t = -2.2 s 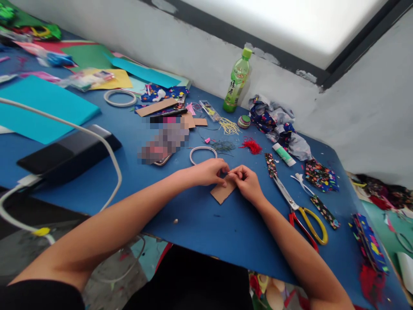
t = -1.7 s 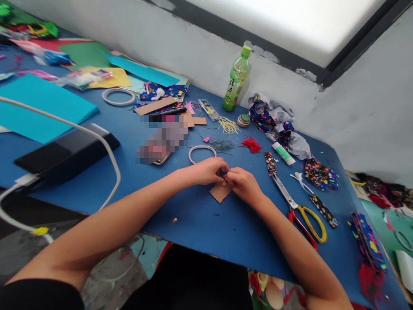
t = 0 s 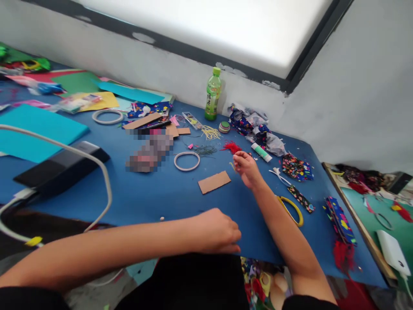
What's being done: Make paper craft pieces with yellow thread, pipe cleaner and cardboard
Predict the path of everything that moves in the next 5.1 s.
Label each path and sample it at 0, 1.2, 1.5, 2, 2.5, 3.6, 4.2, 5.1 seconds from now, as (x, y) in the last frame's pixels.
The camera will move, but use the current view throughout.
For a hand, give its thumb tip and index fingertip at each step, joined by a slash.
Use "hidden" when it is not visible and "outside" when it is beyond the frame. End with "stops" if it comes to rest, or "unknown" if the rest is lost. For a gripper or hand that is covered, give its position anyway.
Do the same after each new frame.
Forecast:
brown cardboard rectangle: (214, 182) (214, 182) (214, 182) (214, 182) (227, 180) (233, 184) (251, 173) (251, 174)
small scrap of tape: (232, 165) (299, 287) (294, 281) (278, 285) hidden hidden hidden hidden
left hand: (236, 250)/(229, 242) outside/(302, 281) (294, 286)/(290, 283) (273, 282)/(283, 272) (228, 185)/(222, 184) (231, 191)/(228, 193) (234, 197)/(232, 198) (230, 179)/(224, 186)
right hand: (233, 156)/(236, 156) (331, 299)/(312, 302) (309, 287)/(308, 287) (282, 289)/(278, 285) (298, 303)/(295, 297) (262, 229)/(258, 211) (261, 179)/(255, 181) (255, 184)/(260, 185)

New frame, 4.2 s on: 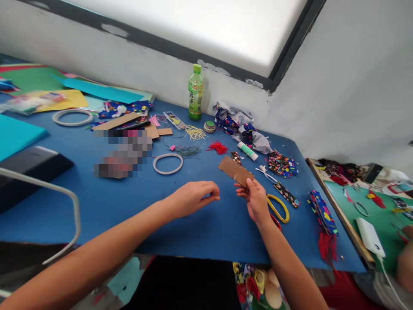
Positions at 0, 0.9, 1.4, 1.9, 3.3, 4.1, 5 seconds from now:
brown cardboard rectangle: (236, 171) (236, 172) (213, 199) (221, 214) (196, 205) stops
left hand: (218, 197)/(217, 199) (213, 179)/(207, 186) unknown
right hand: (246, 177)/(240, 179) (239, 182)/(245, 184) (229, 196)/(230, 190) (225, 202)/(224, 197) (216, 209)/(221, 213) (256, 186)/(255, 190) (255, 182)/(256, 191)

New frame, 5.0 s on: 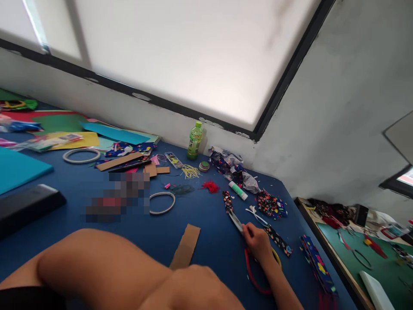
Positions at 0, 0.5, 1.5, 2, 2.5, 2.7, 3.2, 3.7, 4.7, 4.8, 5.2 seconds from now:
thin white tape roll: (161, 203) (161, 203) (219, 238) (211, 260) (210, 263) (211, 263) (212, 258) (221, 225) (215, 221) (213, 215) (181, 232)
left hand: outside outside (215, 245)/(216, 246) (204, 261)/(210, 248) (204, 266)/(206, 251) (203, 266)/(197, 258) (203, 242)/(205, 244) (196, 218)/(195, 216) (194, 236)/(195, 230) (190, 237)/(192, 232) (163, 257)/(169, 255)
right hand: (243, 225)/(244, 236) (241, 226)/(244, 234) (224, 220)/(218, 227) (210, 240)/(204, 237) (207, 243)/(202, 239) (208, 243)/(202, 238) (209, 237)/(204, 230) (229, 222)/(223, 208) (206, 218)/(209, 214) (201, 216)/(203, 213) (178, 231)/(183, 226)

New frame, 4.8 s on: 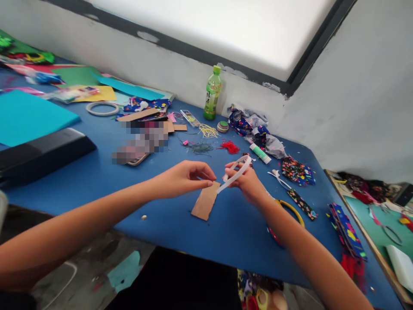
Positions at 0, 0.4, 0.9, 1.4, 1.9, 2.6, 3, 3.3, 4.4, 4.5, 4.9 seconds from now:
thin white tape roll: (237, 172) (203, 184) (201, 190) (200, 193) (200, 194) (201, 195) (202, 193) (205, 188) (219, 167) (217, 167) (217, 170)
left hand: (214, 186)/(215, 183) (189, 201)/(194, 200) (189, 201)/(193, 200) (189, 201)/(193, 200) (188, 202)/(194, 200) (191, 205)/(192, 203) (191, 205)/(189, 204) (192, 205)/(198, 206) (196, 205)/(199, 208) (199, 200)/(193, 205) (217, 188)/(221, 180)
right hand: (225, 169)/(226, 168) (201, 181)/(205, 178) (199, 187)/(203, 185) (199, 189)/(201, 187) (199, 188)/(201, 186) (203, 184)/(200, 181) (213, 178)/(201, 176) (212, 175)/(203, 172) (226, 157)/(218, 156) (224, 158)/(216, 155) (221, 161)/(210, 157)

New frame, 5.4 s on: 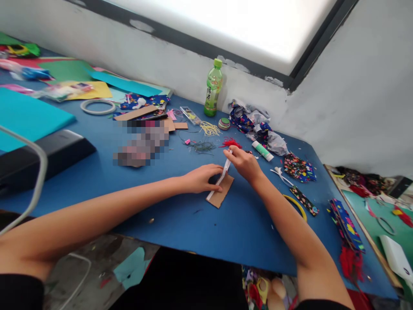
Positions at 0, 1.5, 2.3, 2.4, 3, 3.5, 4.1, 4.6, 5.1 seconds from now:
thin white tape roll: (227, 164) (230, 163) (233, 167) (233, 168) (224, 166) (231, 180) (229, 177) (239, 174) (231, 178)
scissors with red and yellow handles: (292, 205) (262, 201) (259, 197) (258, 196) (257, 195) (257, 193) (259, 187) stops
left hand: (222, 190)/(228, 177) (221, 190)/(225, 176) (222, 190)/(227, 180) (222, 190)/(226, 180) (222, 190)/(223, 179) (221, 188)/(222, 188) (222, 189)/(223, 187) (223, 189)/(226, 177) (218, 189)/(228, 174)
right hand: (231, 155)/(224, 153) (267, 217)/(268, 199) (263, 210)/(263, 194) (261, 208)/(262, 193) (259, 205)/(260, 192) (260, 203)/(262, 191) (241, 180)/(234, 164) (245, 170)/(242, 167) (230, 177)/(230, 175)

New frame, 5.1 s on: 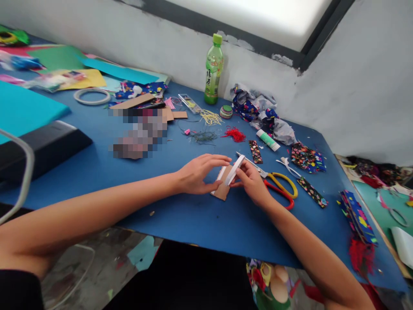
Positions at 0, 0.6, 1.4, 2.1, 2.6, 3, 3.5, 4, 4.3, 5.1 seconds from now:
thin white tape roll: (235, 170) (233, 169) (234, 169) (227, 176) (223, 182) (224, 182) (225, 182) (230, 180) stops
left hand: (221, 181)/(231, 165) (220, 181)/(231, 170) (221, 186)/(229, 169) (215, 179)/(226, 163) (218, 178)/(224, 179) (216, 181)/(223, 181) (215, 183)/(222, 181) (218, 188)/(225, 177) (216, 188)/(225, 180) (219, 194)/(220, 182)
right hand: (233, 168)/(234, 166) (237, 168)/(236, 163) (240, 168)/(237, 163) (235, 168)/(228, 159) (230, 173)/(223, 166) (232, 173)/(224, 166) (234, 172)/(221, 167) (237, 172)/(227, 168) (236, 169)/(231, 165) (232, 171)/(226, 168)

